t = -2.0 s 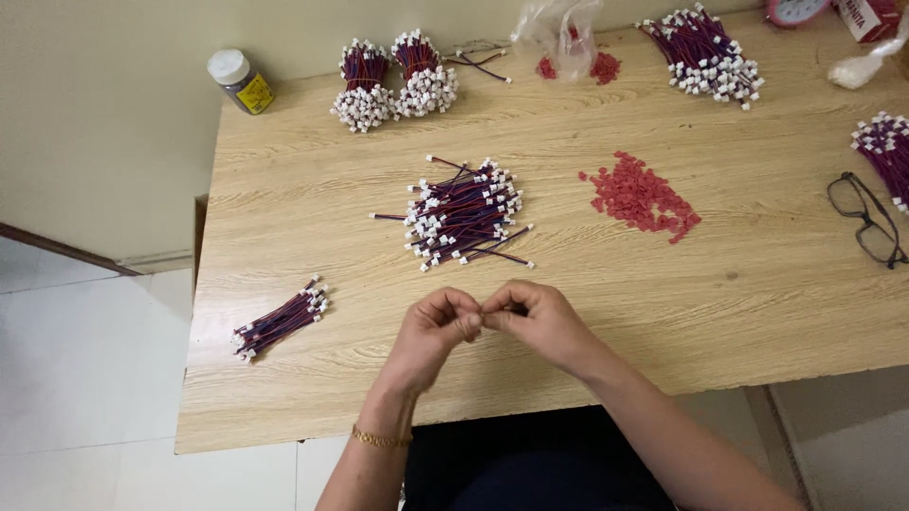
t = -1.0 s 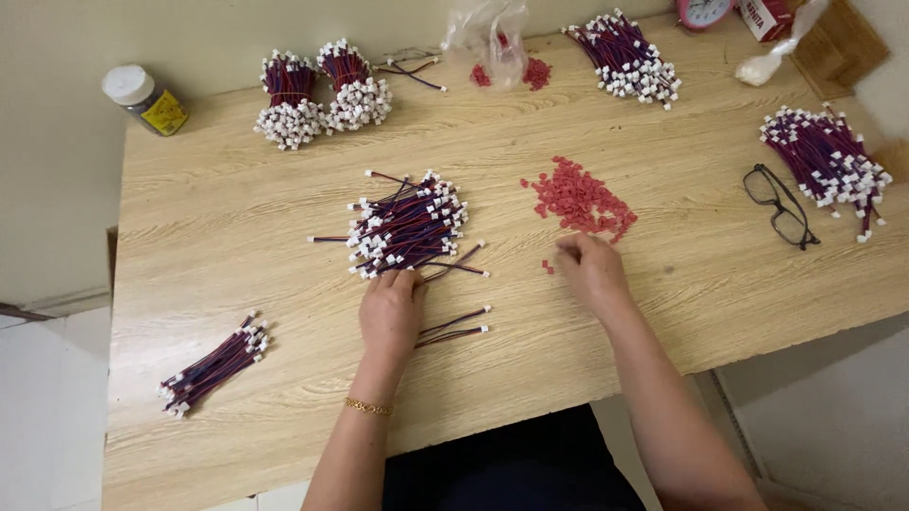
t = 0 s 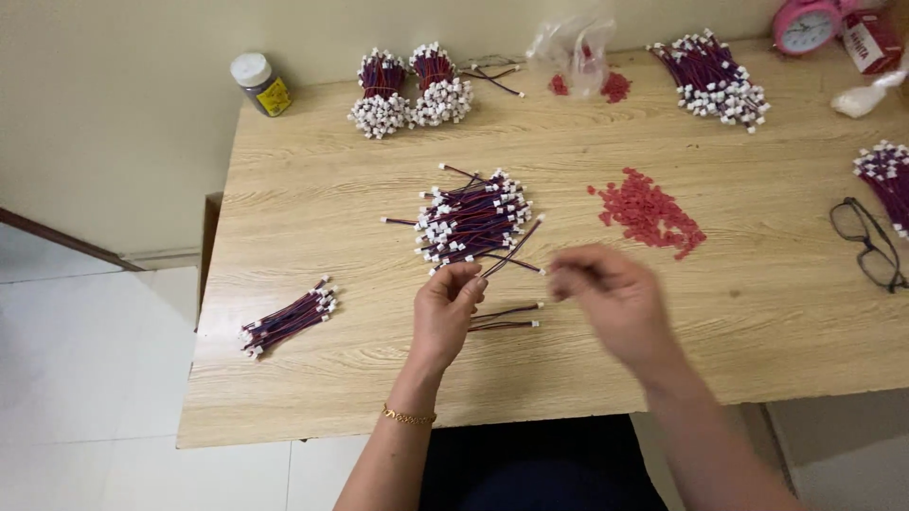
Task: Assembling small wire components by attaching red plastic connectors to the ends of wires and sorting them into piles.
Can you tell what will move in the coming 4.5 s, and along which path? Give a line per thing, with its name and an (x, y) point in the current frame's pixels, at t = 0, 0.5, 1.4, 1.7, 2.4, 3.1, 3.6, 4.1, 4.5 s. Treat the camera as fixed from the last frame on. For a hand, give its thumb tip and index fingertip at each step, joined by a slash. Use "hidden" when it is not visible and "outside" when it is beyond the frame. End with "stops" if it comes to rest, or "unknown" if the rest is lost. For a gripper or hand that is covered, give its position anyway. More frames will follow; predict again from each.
red and blue wire with white plugs: (511, 251) (498, 293) (498, 308) (501, 321) (497, 332) (494, 321) (502, 323) stops
small red plastic connector: (550, 273) (494, 288) (491, 300) (497, 316) hidden hidden hidden hidden hidden
small red plastic connector: (613, 276) (613, 276) (613, 276) (613, 276) (613, 276) (613, 276) (613, 277) (614, 271) (586, 278)
left hand: (482, 284)/(478, 270) (486, 289)/(484, 278) (485, 303)/(482, 284) (500, 323)/(496, 295) (496, 342)/(494, 317) (491, 326)/(489, 308) (474, 272)/(465, 258) (476, 262)/(469, 254) (481, 282)/(470, 269)
right hand: (560, 274)/(559, 259) (494, 297)/(495, 285) (493, 314)/(491, 299) (498, 329)/(496, 319) (493, 350)/(495, 343) (487, 330)/(491, 323) (610, 288)/(624, 269) (618, 271)/(619, 270) (553, 284)/(559, 268)

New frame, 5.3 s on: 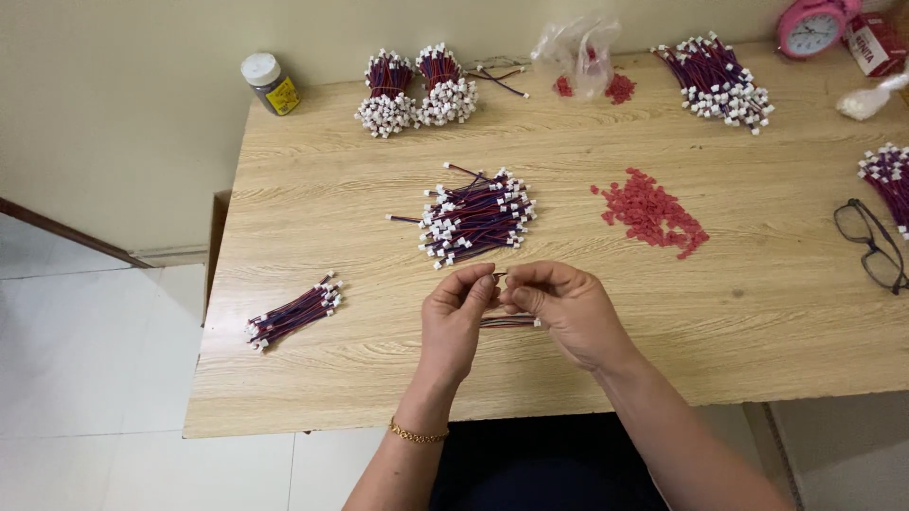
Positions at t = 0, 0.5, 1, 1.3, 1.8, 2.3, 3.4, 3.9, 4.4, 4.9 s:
red and blue wire with white plugs: (506, 274) (536, 288) (529, 293) (517, 299) (519, 296) (514, 305) (514, 328) stops
red and blue wire with white plugs: hidden hidden hidden hidden hidden hidden hidden (483, 249) (505, 264) (510, 272)
small red plastic connector: hidden hidden hidden hidden hidden hidden hidden hidden (621, 259) (620, 240)
left hand: (488, 278)/(490, 265) (490, 282)/(494, 271) (496, 291)/(490, 281) (491, 291)/(486, 277) (491, 293)/(486, 282) (495, 303)/(497, 292) (453, 237)/(450, 228) (474, 251)/(472, 250) (490, 280)/(484, 268) (489, 277)/(484, 267)
right hand: (512, 291)/(512, 275) (504, 287)/(513, 279) (498, 295)/(506, 282) (505, 298)/(503, 284) (499, 300)/(503, 289) (506, 308)/(506, 299) (661, 271)/(665, 253) (654, 266)/(648, 243) (619, 265)/(626, 256) (624, 245)/(627, 243)

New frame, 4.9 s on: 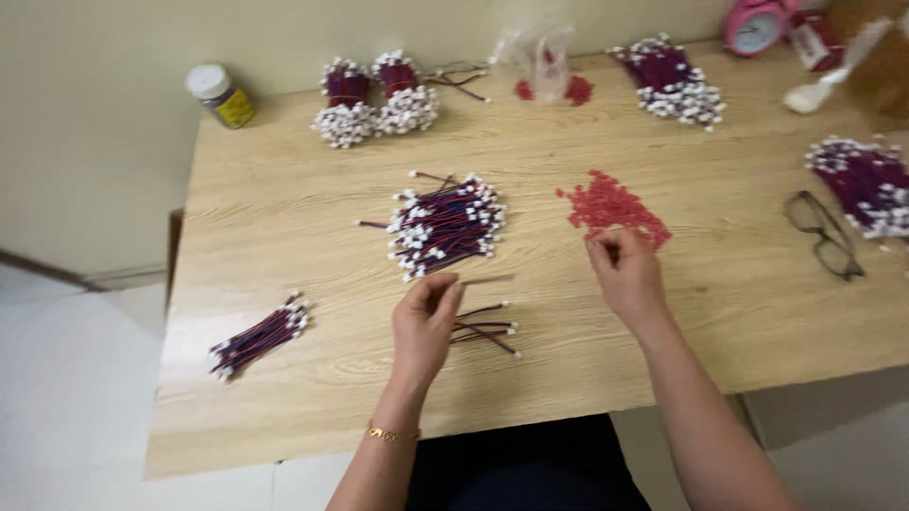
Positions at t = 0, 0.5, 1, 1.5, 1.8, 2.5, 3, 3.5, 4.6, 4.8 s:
red and blue wire with white plugs: (480, 280) (504, 255) (517, 271) (507, 281) (486, 303) (484, 308) (485, 317) (461, 312) (479, 321) (479, 321)
small red plastic connector: (588, 240) (488, 280) (485, 288) (474, 296) (473, 304) (473, 308) hidden hidden hidden hidden
left hand: (459, 286)/(454, 276) (462, 292)/(459, 280) (466, 295)/(465, 283) (469, 299)/(461, 278) (468, 305)/(464, 283) (472, 311)/(467, 286) (477, 321)/(475, 290) (448, 314)/(448, 302) (457, 284)/(452, 271) (455, 279)/(456, 273)
right hand: (592, 245)/(594, 243) (489, 284)/(486, 275) (483, 300)/(482, 283) (476, 301)/(474, 294) (472, 306)/(468, 300) (474, 312)/(469, 303) (476, 326)/(473, 316) (471, 312)/(466, 303) (603, 278)/(608, 264) (586, 272)/(591, 268)

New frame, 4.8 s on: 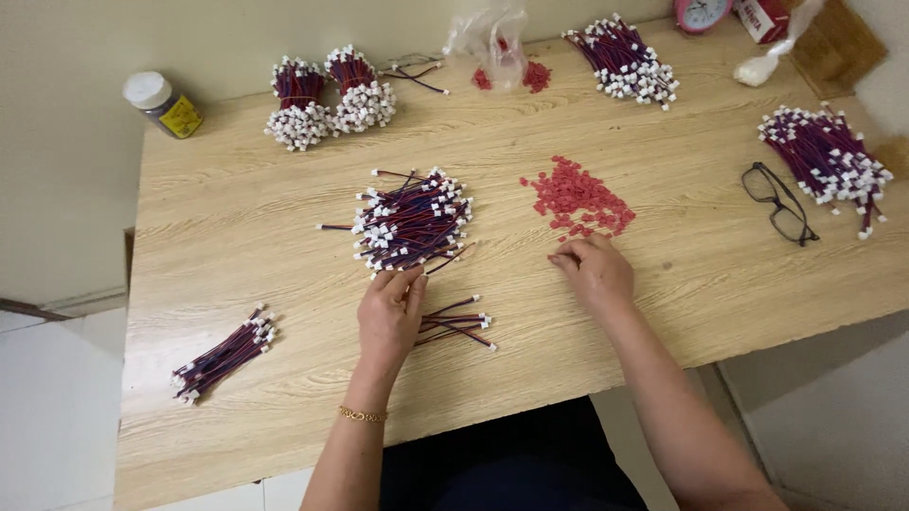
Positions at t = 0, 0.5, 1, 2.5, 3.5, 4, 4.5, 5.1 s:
red and blue wire with white plugs: (442, 264) (443, 274) (456, 273) (440, 284) (455, 299) (448, 317) (457, 307) (467, 303)
small red plastic connector: (551, 257) (545, 255) (503, 259) (447, 276) (437, 297) (441, 314) hidden hidden
left hand: (422, 279)/(423, 273) (406, 276)/(407, 266) (413, 277)/(416, 273) (425, 286)/(423, 274) (428, 295)/(419, 273) (436, 315)/(429, 285) (403, 293)/(399, 278) (403, 264)/(396, 259)
right hand: (553, 261)/(558, 256) (546, 258)/(548, 253) (503, 258)/(510, 254) (441, 286)/(446, 267) (432, 304)/(426, 292) (439, 326)/(437, 314) (431, 312)/(426, 308) (553, 259)/(566, 251)

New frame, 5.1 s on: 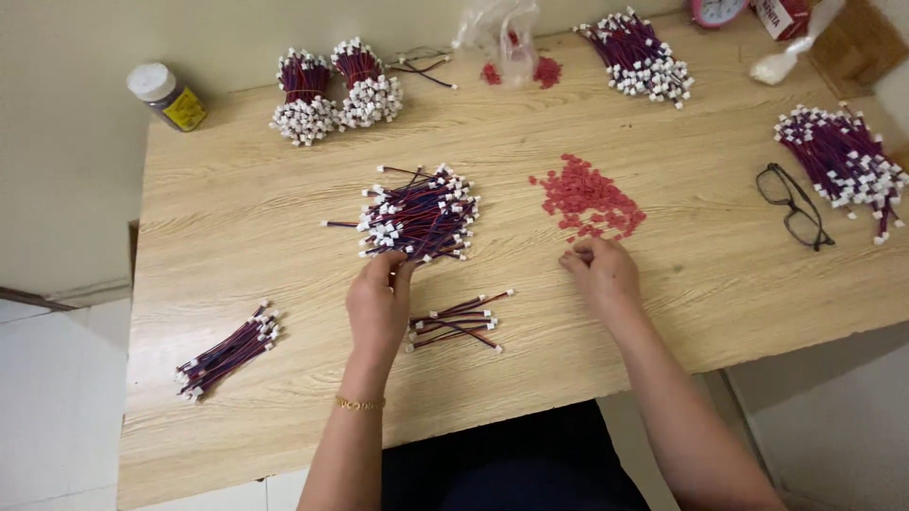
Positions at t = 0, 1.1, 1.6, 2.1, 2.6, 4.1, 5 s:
red and blue wire with white plugs: (423, 251) (483, 278) (478, 301) (463, 317) (455, 319) (454, 314) hidden
small red plastic connector: (564, 257) (427, 319) (436, 320) hidden hidden hidden hidden
small red plastic connector: hidden hidden hidden hidden hidden (566, 240) (461, 264)
left hand: (412, 263)/(404, 259) (435, 294)/(425, 275) (439, 304)/(432, 281) (450, 322)/(442, 290) (440, 323)/(432, 293) (438, 278)/(423, 261) (424, 279)/(416, 266)
right hand: (564, 260)/(576, 252) (442, 301)/(439, 292) (442, 313)/(438, 299) (451, 326)/(446, 319) (438, 336)/(438, 328) (564, 238)/(574, 232) (460, 280)/(461, 259)

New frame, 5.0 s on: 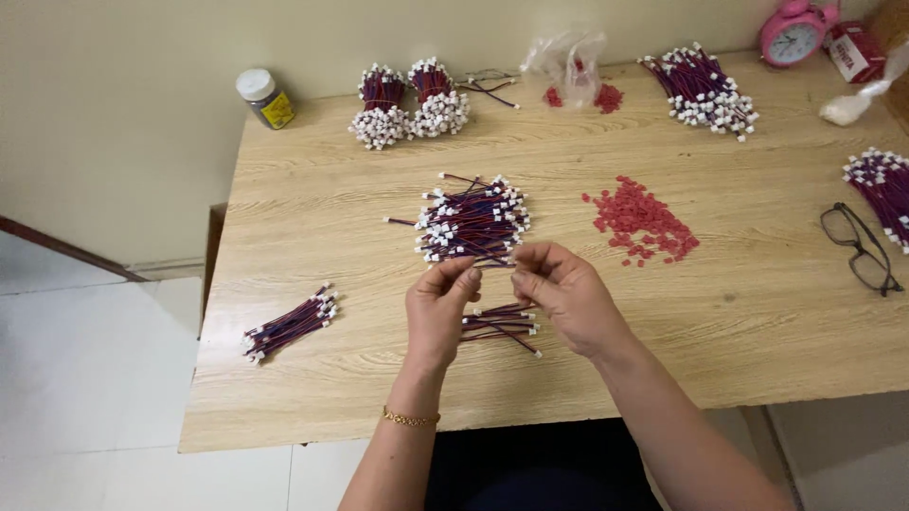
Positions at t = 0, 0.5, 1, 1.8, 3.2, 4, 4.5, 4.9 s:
red and blue wire with white plugs: (496, 260) (504, 273) (538, 271) (511, 316) (521, 303) hidden hidden hidden
red and blue wire with white plugs: hidden hidden hidden hidden (479, 237) (524, 250) (540, 258) (533, 283)
small red plastic connector: (514, 261) (505, 274) (504, 279) (497, 315) hidden hidden hidden hidden
small red plastic connector: (625, 261) (625, 261) (625, 261) (625, 261) (624, 267) (503, 280) (498, 288) hidden
left hand: (477, 272)/(471, 260) (488, 279)/(485, 268) (491, 283)/(485, 266) (498, 321)/(494, 290) (457, 236)/(460, 230) (481, 274)/(482, 268) (491, 289)/(483, 268) (492, 295)/(487, 273)
right hand: (512, 275)/(514, 256) (506, 277)/(507, 271) (503, 283)/(501, 274) (496, 323)/(494, 316) (625, 270)/(635, 258) (506, 286)/(499, 271) (501, 286)/(499, 280) (497, 298)/(496, 295)

